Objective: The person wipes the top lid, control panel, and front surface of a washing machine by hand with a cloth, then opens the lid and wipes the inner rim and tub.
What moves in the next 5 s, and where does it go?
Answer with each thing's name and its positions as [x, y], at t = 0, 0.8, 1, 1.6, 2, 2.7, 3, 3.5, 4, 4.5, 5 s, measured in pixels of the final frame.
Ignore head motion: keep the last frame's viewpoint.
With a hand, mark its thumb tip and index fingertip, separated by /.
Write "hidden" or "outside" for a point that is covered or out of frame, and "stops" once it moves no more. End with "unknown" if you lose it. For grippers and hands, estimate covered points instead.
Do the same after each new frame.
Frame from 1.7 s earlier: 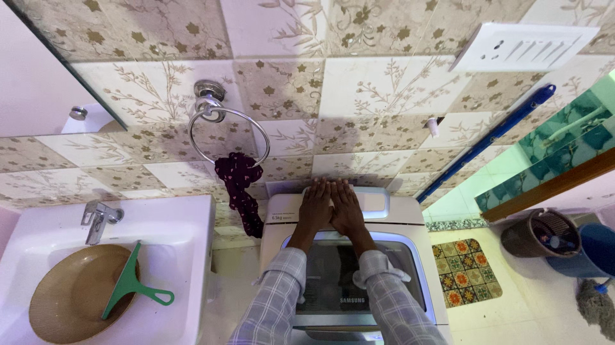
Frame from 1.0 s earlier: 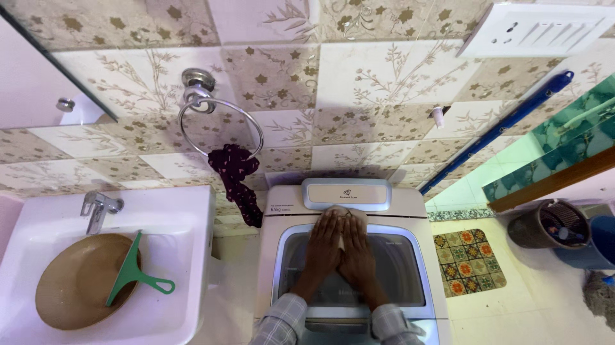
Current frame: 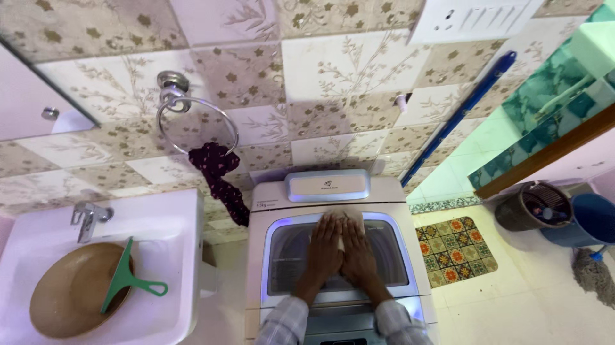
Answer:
stained beige cloth: [344, 226] [346, 171] [349, 179] [346, 226] [335, 185] [333, 240] [331, 163] [329, 221] [337, 210] [343, 233] [338, 259]
left hand: [338, 246]/[336, 219] [346, 181]/[343, 159] [347, 195]/[344, 171] [342, 250]/[338, 225] [335, 198]/[333, 177] [327, 247]/[329, 225] [328, 173]/[327, 154] [328, 245]/[322, 224] [339, 227]/[333, 203] [335, 250]/[333, 226] [330, 279]/[328, 252]
right hand: [339, 251]/[345, 222] [344, 186]/[348, 161] [348, 199]/[351, 174] [343, 251]/[347, 224] [337, 204]/[338, 177] [333, 251]/[339, 227] [333, 177]/[335, 153] [332, 245]/[332, 221] [339, 223]/[338, 197] [337, 251]/[339, 224] [331, 277]/[332, 251]

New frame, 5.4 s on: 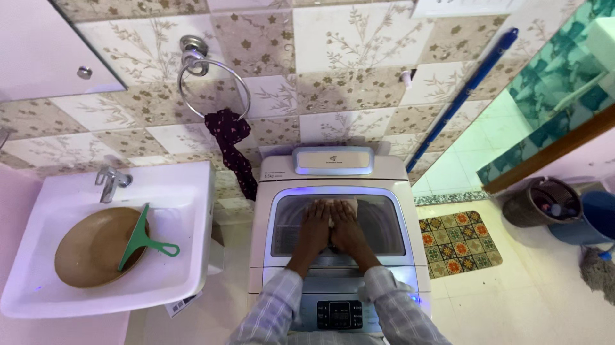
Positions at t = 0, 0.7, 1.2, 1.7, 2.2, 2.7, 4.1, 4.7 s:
stained beige cloth: [336, 211] [302, 234] [298, 219] [342, 238] [360, 220] [377, 245] [375, 209] [407, 258]
left hand: [327, 224]/[327, 204] [299, 256]/[291, 231] [294, 236]/[287, 215] [348, 264]/[335, 232] [361, 234]/[355, 212] [382, 266]/[373, 236] [370, 227]/[370, 203] [404, 271]/[406, 248]
right hand: [331, 225]/[334, 204] [296, 252]/[296, 231] [296, 236]/[293, 216] [343, 254]/[338, 235] [366, 231]/[361, 213] [386, 264]/[380, 242] [376, 221]/[374, 201] [408, 281]/[410, 254]

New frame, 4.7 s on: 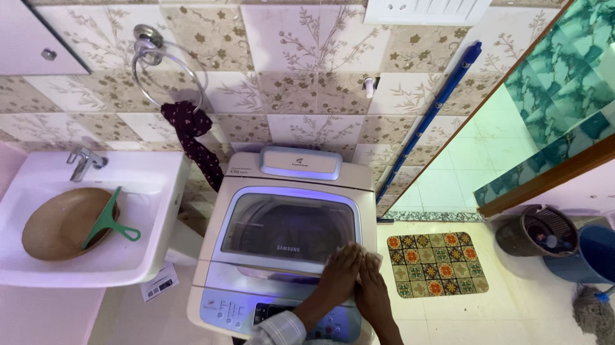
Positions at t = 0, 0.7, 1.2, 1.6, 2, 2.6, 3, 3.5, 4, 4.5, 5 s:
stained beige cloth: [359, 262] [353, 183] [345, 212] [350, 172] [346, 188] [346, 195] [352, 172] [341, 228] [341, 190] [341, 222] [349, 245]
left hand: [354, 275]/[359, 251] [352, 189]/[351, 176] [343, 225]/[343, 206] [348, 184]/[347, 170] [346, 195]/[347, 177] [346, 203]/[349, 186] [351, 175]/[350, 162] [340, 245]/[339, 224] [340, 202]/[339, 182] [344, 236]/[346, 216] [352, 265]/[354, 239]
right hand: [358, 285]/[363, 257] [356, 202]/[357, 178] [348, 233]/[349, 206] [351, 191]/[350, 169] [351, 203]/[348, 182] [345, 212]/[352, 188] [353, 184]/[355, 163] [343, 251]/[346, 224] [342, 203]/[343, 181] [346, 238]/[351, 213] [352, 261]/[358, 234]

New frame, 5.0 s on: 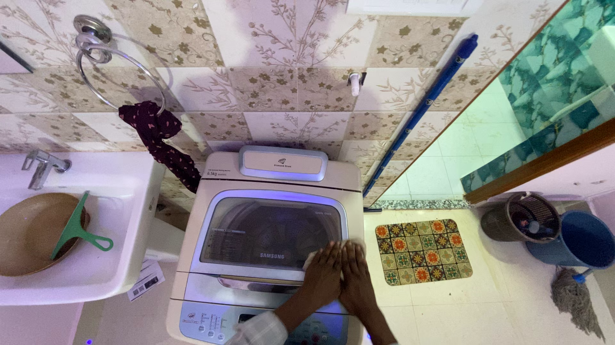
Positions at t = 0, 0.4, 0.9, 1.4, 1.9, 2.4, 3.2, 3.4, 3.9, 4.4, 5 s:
stained beige cloth: [336, 257] [340, 197] [332, 257] [304, 268] [284, 305] [268, 298] [274, 191] [276, 158] [325, 232] [356, 303] [353, 225]
washing machine lid with window: [273, 237] [273, 237] [273, 237] [273, 237] [271, 237] [273, 244] [271, 175] [272, 167] [282, 169] stops
left hand: [340, 277]/[342, 250] [338, 211]/[340, 190] [327, 279]/[327, 254] [289, 295]/[292, 270] [273, 306]/[279, 294] [260, 303]/[266, 286] [265, 178]/[265, 167] [265, 158]/[267, 145] [317, 246]/[319, 222] [342, 330]/[348, 293] [350, 250]/[351, 218]
right hand: [340, 274]/[346, 246] [339, 213]/[343, 189] [328, 281]/[332, 254] [291, 296]/[294, 267] [291, 305]/[285, 288] [276, 309]/[269, 289] [280, 188]/[276, 171] [285, 165]/[275, 144] [333, 255]/[327, 224] [346, 332]/[352, 295] [349, 250]/[356, 218]

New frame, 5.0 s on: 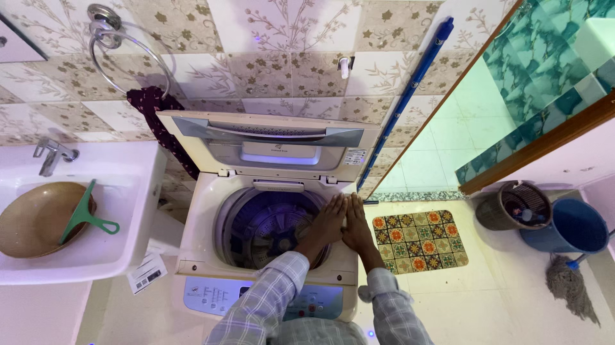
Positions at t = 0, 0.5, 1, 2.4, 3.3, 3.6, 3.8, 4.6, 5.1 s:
stained beige cloth: [346, 205] [351, 232] [347, 202] [350, 250] [351, 268] [349, 243] [344, 239] [195, 265] [200, 196]
left hand: [343, 229]/[344, 198] [346, 242]/[352, 221] [342, 214]/[344, 196] [344, 266]/[348, 240] [332, 288]/[341, 259] [338, 266]/[337, 251] [332, 267]/[331, 259] [192, 284]/[191, 260] [200, 217]/[195, 193]
right hand: [342, 228]/[349, 198] [346, 255]/[355, 229] [345, 223]/[352, 198] [339, 276]/[351, 239] [337, 286]/[346, 256] [334, 275]/[339, 241] [333, 255]/[335, 238] [193, 293]/[196, 260] [192, 217]/[189, 190]

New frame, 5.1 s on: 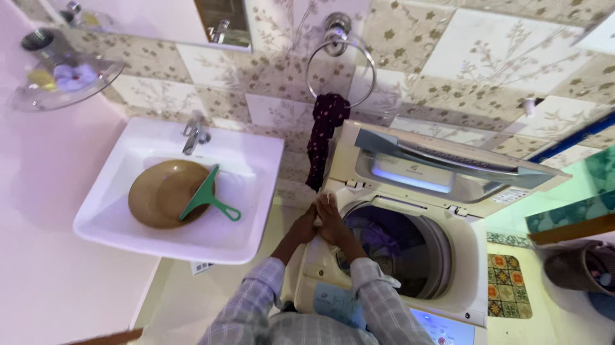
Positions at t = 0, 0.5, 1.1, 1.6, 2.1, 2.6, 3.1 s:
stained beige cloth: [323, 206] [318, 272] [303, 266] [290, 276] [312, 250] [345, 283] [327, 320]
washing machine lid with window: [429, 172] [429, 172] [442, 194] [409, 251] stops
left hand: [318, 227]/[314, 202] [304, 286]/[311, 256] [286, 280]/[291, 246] [278, 293]/[279, 264] [298, 269]/[295, 238] [320, 291]/[334, 266] [301, 328]/[320, 309]
right hand: [314, 226]/[317, 199] [317, 281]/[321, 247] [415, 191]/[424, 190] [374, 264]/[379, 280] [375, 260]/[380, 273] [325, 295]/[333, 265] [306, 336]/[324, 313]

